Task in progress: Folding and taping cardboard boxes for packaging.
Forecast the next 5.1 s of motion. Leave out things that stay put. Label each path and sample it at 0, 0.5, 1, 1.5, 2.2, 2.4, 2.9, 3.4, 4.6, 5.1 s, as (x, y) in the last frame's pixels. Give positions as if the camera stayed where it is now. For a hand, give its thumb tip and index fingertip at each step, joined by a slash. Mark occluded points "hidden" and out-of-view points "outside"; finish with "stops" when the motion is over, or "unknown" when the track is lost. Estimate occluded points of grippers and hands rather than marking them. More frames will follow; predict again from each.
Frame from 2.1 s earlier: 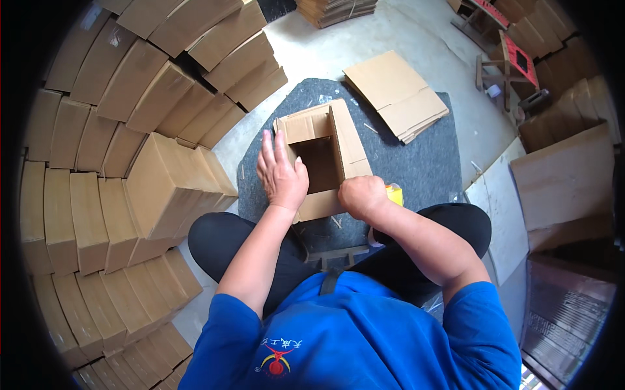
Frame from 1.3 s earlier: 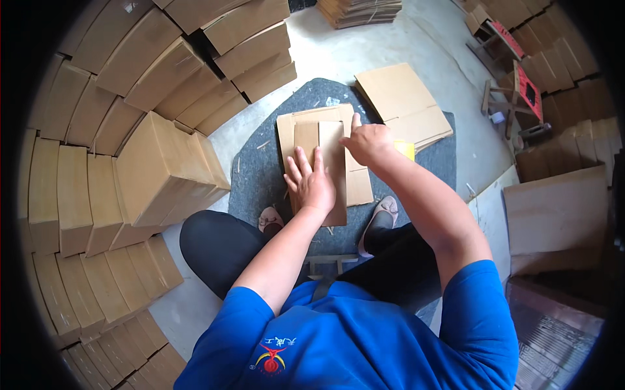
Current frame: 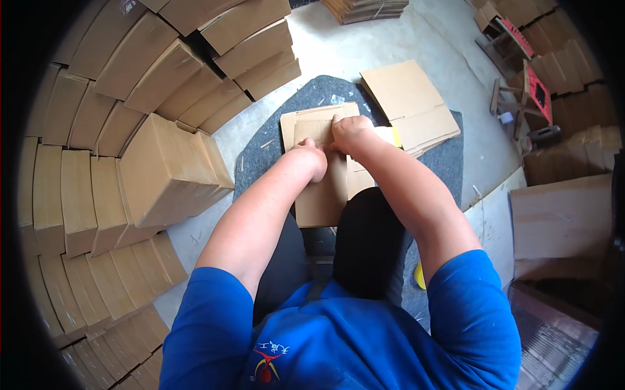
brown cardboard box: (320, 174) (322, 162) (310, 166) (310, 166) (327, 167) (326, 169) (327, 170) (323, 172) (308, 195) (308, 195)
blue and orange tape dispenser: (381, 138) (377, 131) (376, 141) (360, 142) (378, 141) (376, 142) (397, 145) (375, 146) (395, 178) (365, 216)
left hand: (308, 174)/(319, 145) (314, 169)/(316, 149) (312, 103)/(345, 121) (295, 136)/(299, 137) (302, 151)/(300, 147) (297, 135)/(294, 129) (332, 129)/(320, 131) (326, 129)/(317, 131) (308, 133)/(355, 153) (315, 200)/(321, 200)
right hand: (332, 151)/(341, 118) (375, 130)/(382, 121) (393, 136)/(389, 126) (363, 132)/(371, 128) (380, 132)/(386, 133) (380, 133)/(386, 134) (398, 136)/(403, 136) (362, 146)/(373, 144) (417, 173)/(418, 158) (375, 212)/(379, 203)

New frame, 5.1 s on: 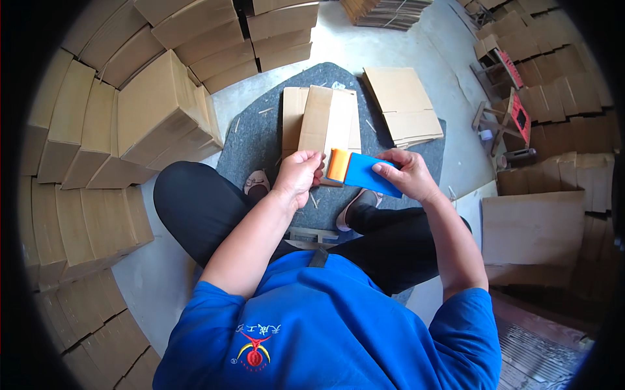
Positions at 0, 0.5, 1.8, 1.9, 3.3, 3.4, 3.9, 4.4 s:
brown cardboard box: (325, 132) (325, 132) (328, 135) (330, 136) (335, 152) (337, 153) (335, 147) (335, 147)
blue and orange tape dispenser: (366, 172) (366, 179) (385, 186) (372, 186) (409, 174) (419, 160) (369, 172) (359, 163)
left hand: (319, 154)/(323, 155) (291, 150)/(289, 157) (334, 194)/(327, 156) (334, 194)/(327, 156) (295, 133)/(284, 129) (294, 132)/(283, 127) (318, 133)/(339, 151) (286, 131)/(287, 134)
right hand: (377, 166)/(379, 163) (372, 172)/(375, 169) (390, 179)/(395, 177) (374, 180)/(382, 179) (390, 167)/(395, 165) (412, 156)/(419, 156) (380, 175)/(377, 158) (363, 156)/(368, 149)

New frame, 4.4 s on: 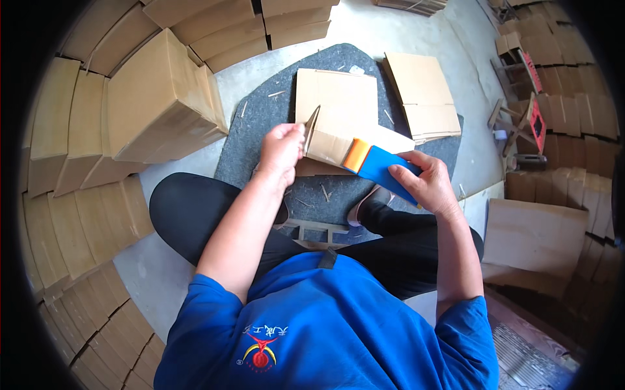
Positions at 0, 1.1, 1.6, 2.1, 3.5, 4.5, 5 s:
blue and orange tape dispenser: (383, 169) (381, 148) (381, 148) (381, 148) (367, 142) (423, 173) (431, 178)
left hand: (304, 126)/(304, 129) (294, 111)/(293, 115) (295, 111)/(293, 114) (311, 124)/(313, 125) (329, 122)/(306, 105) (390, 167)/(393, 142) (400, 173)/(400, 134)
right hand: (392, 168)/(396, 157) (327, 172)/(309, 148) (323, 163)/(312, 147) (324, 163)/(310, 145) (367, 137)/(382, 134) (435, 174)/(432, 165) (444, 179)/(439, 170)

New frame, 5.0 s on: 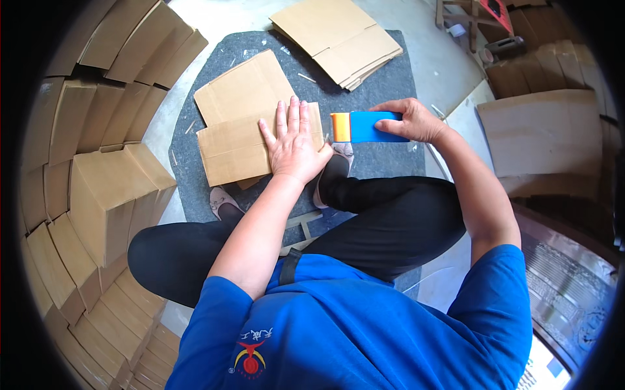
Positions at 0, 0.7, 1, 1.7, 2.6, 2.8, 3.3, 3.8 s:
brown cardboard box: (260, 144) (257, 146) (262, 147) (277, 134) (77, 222) (76, 213) stops
blue and orange tape dispenser: (371, 127) (351, 133) (353, 144) (353, 141) (116, 175) (167, 147) (294, 100) (347, 114)
brown cardboard box: (244, 95) (244, 95) (244, 95) (244, 95) (244, 95) (244, 95) (244, 95) (265, 117)
left hand: (326, 143)/(301, 102) (309, 151)/(311, 125) (308, 146)/(312, 131) (235, 143)/(213, 138) (113, 241)/(88, 251) (107, 233)/(88, 246) (188, 154)/(175, 151) (274, 177)/(256, 171)
right hand: (379, 126)/(373, 114) (333, 144)/(335, 131) (334, 158)/(328, 142) (337, 163)/(350, 118) (92, 183)/(92, 138) (141, 152)/(149, 112) (281, 90)/(297, 64) (340, 100)/(357, 75)

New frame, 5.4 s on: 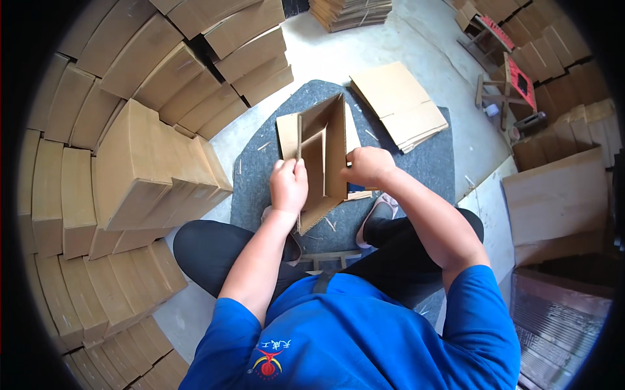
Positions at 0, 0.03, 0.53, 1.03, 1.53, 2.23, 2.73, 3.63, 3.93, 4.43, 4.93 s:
blue and orange tape dispenser: (361, 183) (362, 185) (370, 191) (376, 194) (382, 195) (382, 196) (382, 192) (364, 184) (374, 183) (393, 154) (363, 136)
left hand: (305, 164)/(303, 171) (297, 158)/(295, 165) (295, 141)/(291, 144) (330, 177)/(326, 170) (317, 127)/(315, 112) (310, 139)/(310, 125) (325, 217)/(324, 186) (296, 178)/(281, 158) (326, 166)/(305, 146) (324, 172)/(310, 150) (320, 164)/(306, 145)
right hand: (347, 171)/(352, 170) (349, 173)/(354, 172) (347, 178)/(353, 181) (343, 185)/(349, 189) (346, 186)/(354, 186) (345, 184)/(351, 182) (345, 183)/(355, 176) (321, 187)/(326, 171) (327, 195)/(331, 162) (344, 150)/(361, 125) (333, 128)/(340, 109)

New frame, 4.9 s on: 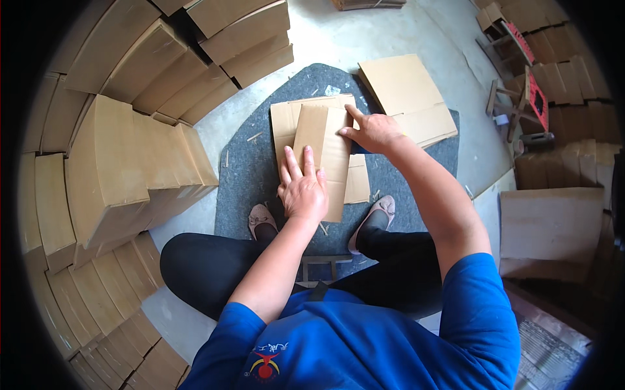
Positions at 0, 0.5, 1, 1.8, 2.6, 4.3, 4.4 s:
left hand: (321, 172)/(307, 148) (322, 156)/(308, 131) (322, 140)/(316, 116) (320, 170)/(330, 122) (319, 173)/(328, 129) (288, 113)/(286, 118) (295, 117)/(294, 124)
right hand: (340, 131)/(350, 107) (350, 134)/(356, 107) (345, 133)/(352, 107) (347, 131)/(352, 109) (350, 134)/(355, 110) (391, 133)/(396, 129) (390, 136)/(395, 132)

